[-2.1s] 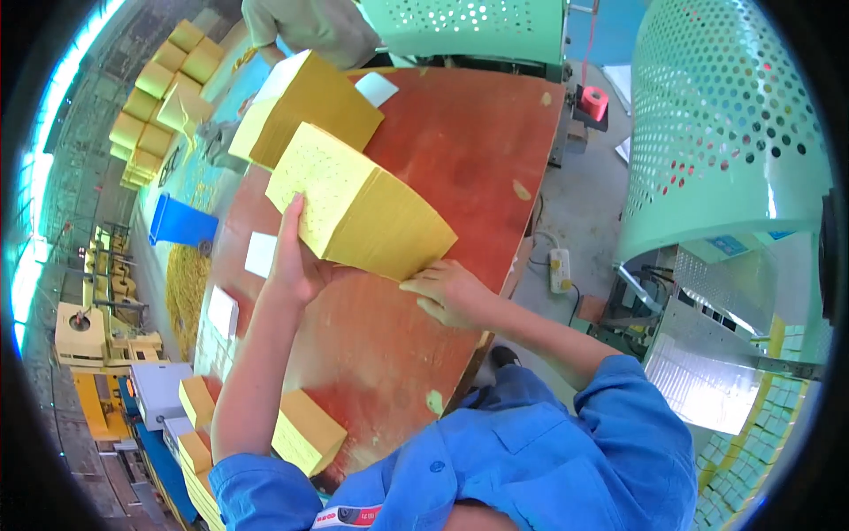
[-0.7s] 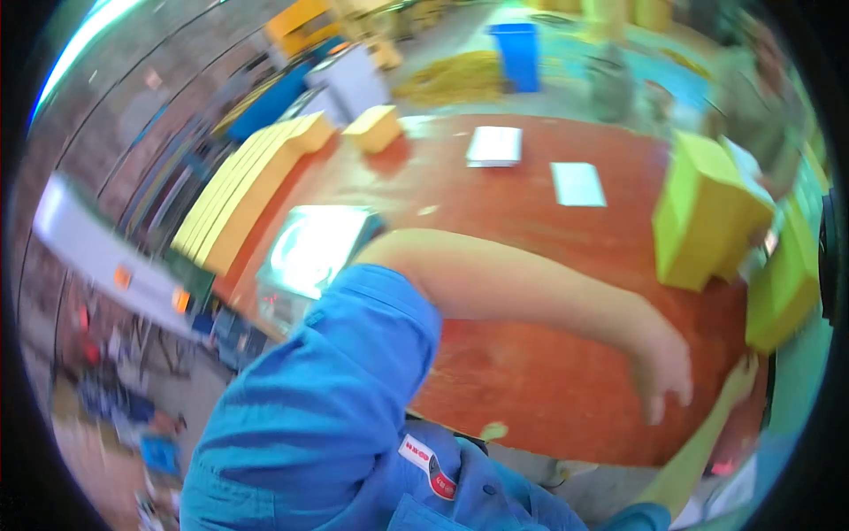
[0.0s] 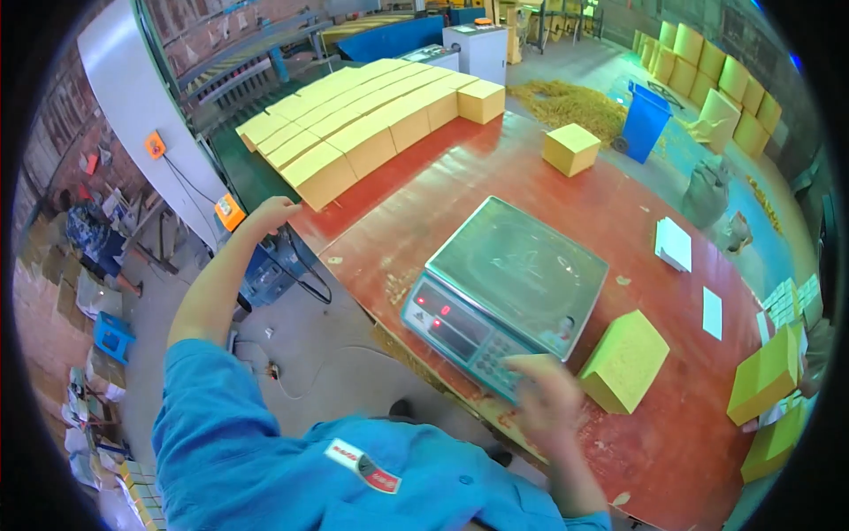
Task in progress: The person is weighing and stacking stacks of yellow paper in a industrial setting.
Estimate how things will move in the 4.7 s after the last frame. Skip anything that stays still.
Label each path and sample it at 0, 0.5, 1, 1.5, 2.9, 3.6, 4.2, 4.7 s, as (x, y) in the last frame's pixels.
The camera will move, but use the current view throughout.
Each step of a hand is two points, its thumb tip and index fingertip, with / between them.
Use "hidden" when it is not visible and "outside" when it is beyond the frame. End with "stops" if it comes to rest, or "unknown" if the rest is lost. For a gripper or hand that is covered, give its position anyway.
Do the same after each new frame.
yellow paper block: (482, 101) (482, 101) (482, 101) (489, 109) (369, 275) (503, 229) (536, 249) (527, 259)
yellow paper block: (318, 177) (318, 177) (318, 177) (318, 177) (318, 177) (318, 177) (318, 177) (333, 190)
left hand: (301, 208)/(294, 212) (276, 175)/(278, 163) (455, 100)/(457, 89) (502, 94)/(503, 85) (348, 274)/(362, 241) (455, 226)/(494, 233) (376, 202)/(375, 204) (328, 200)/(332, 165)
right hand: (525, 381)/(518, 364) (344, 324)/(342, 300) (374, 276)/(384, 256) (373, 280)/(382, 264) (362, 314)/(359, 304) (467, 267)/(517, 220) (541, 298)/(556, 246) (358, 268)/(373, 233)

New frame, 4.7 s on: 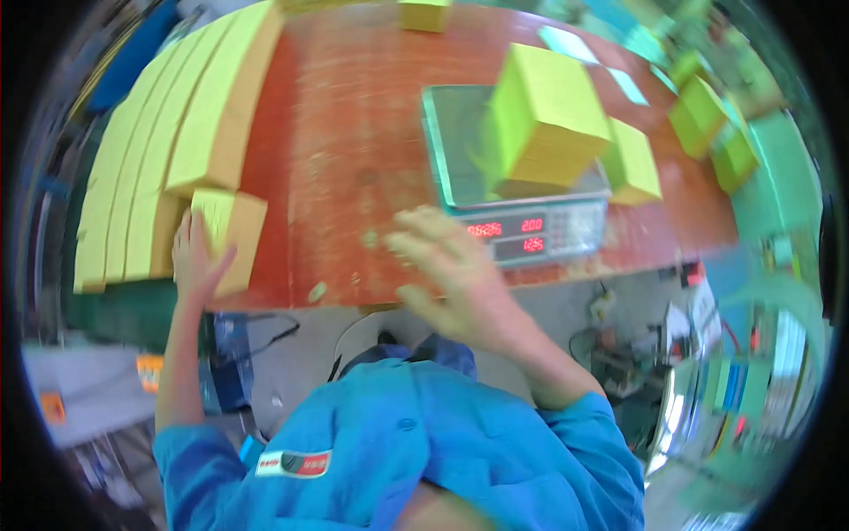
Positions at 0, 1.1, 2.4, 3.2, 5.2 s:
yellow paper block: (544, 122) (544, 122) (544, 122) (529, 154) (552, 149)
yellow paper block: (228, 239) (310, 304) (591, 64) (560, 67) (572, 66)
left hand: (231, 254)/(197, 215) (280, 332)/(289, 304) (568, 14)/(538, 32) (505, 63)/(499, 56) (639, 210)/(648, 195)
right hand: (412, 287)/(400, 236) (349, 325)/(360, 269) (596, 73)/(573, 80) (594, 71)/(570, 69) (645, 227)/(650, 217)

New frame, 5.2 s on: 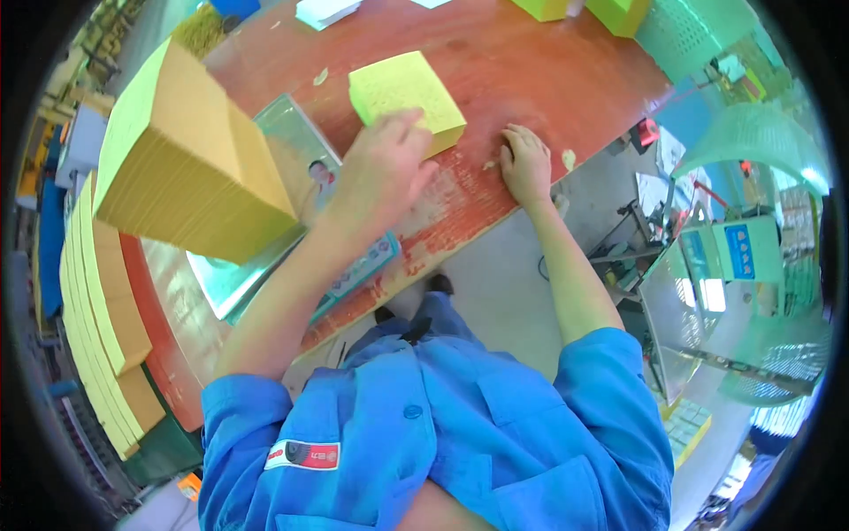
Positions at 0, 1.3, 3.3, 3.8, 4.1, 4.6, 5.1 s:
thin bunch of yellow sheets: (402, 93) (450, 158) hidden hidden hidden hidden hidden
left hand: (426, 171)/(424, 146) (401, 199)/(397, 179) unknown
right hand: (507, 149)/(508, 134) (503, 164)/(482, 143) (375, 55)/(367, 39) (363, 88)/(350, 65) (354, 87)/(337, 60) (463, 157)/(452, 130) (477, 170)/(463, 149)

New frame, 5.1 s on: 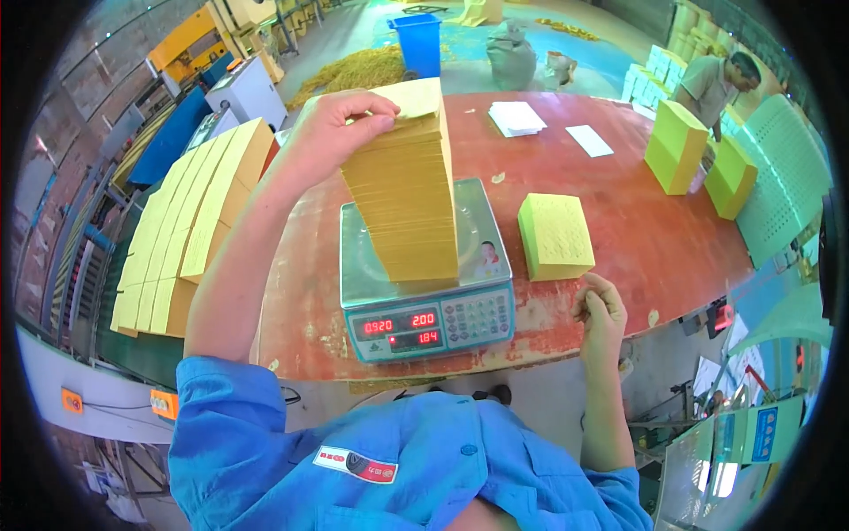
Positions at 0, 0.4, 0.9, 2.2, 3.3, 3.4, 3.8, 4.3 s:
yellow paper block: (415, 246) (415, 246) (415, 246) (427, 231) (569, 284) (623, 270) (653, 256) (656, 174)
yellow paper block: (398, 157) (398, 157) (398, 157) (413, 149) (522, 225) (597, 213) (648, 200) (658, 129)
thin bunch of yellow sheets: (401, 102) (556, 255) (571, 216) hidden hidden hidden hidden hidden
left hand: (388, 124)/(387, 123) (546, 308)/(550, 299) (428, 336)/(435, 317) (343, 112)/(365, 119) (457, 172)/(475, 182) (541, 173)/(548, 187) (635, 195)/(630, 202) (648, 116)/(633, 125)
right hand: (591, 293)/(587, 275) (610, 253)/(580, 229) (596, 217)/(590, 195) (469, 164)/(455, 162) (584, 298)/(566, 292) (630, 281)/(611, 279) (656, 243)/(643, 254) (674, 213)/(673, 207)

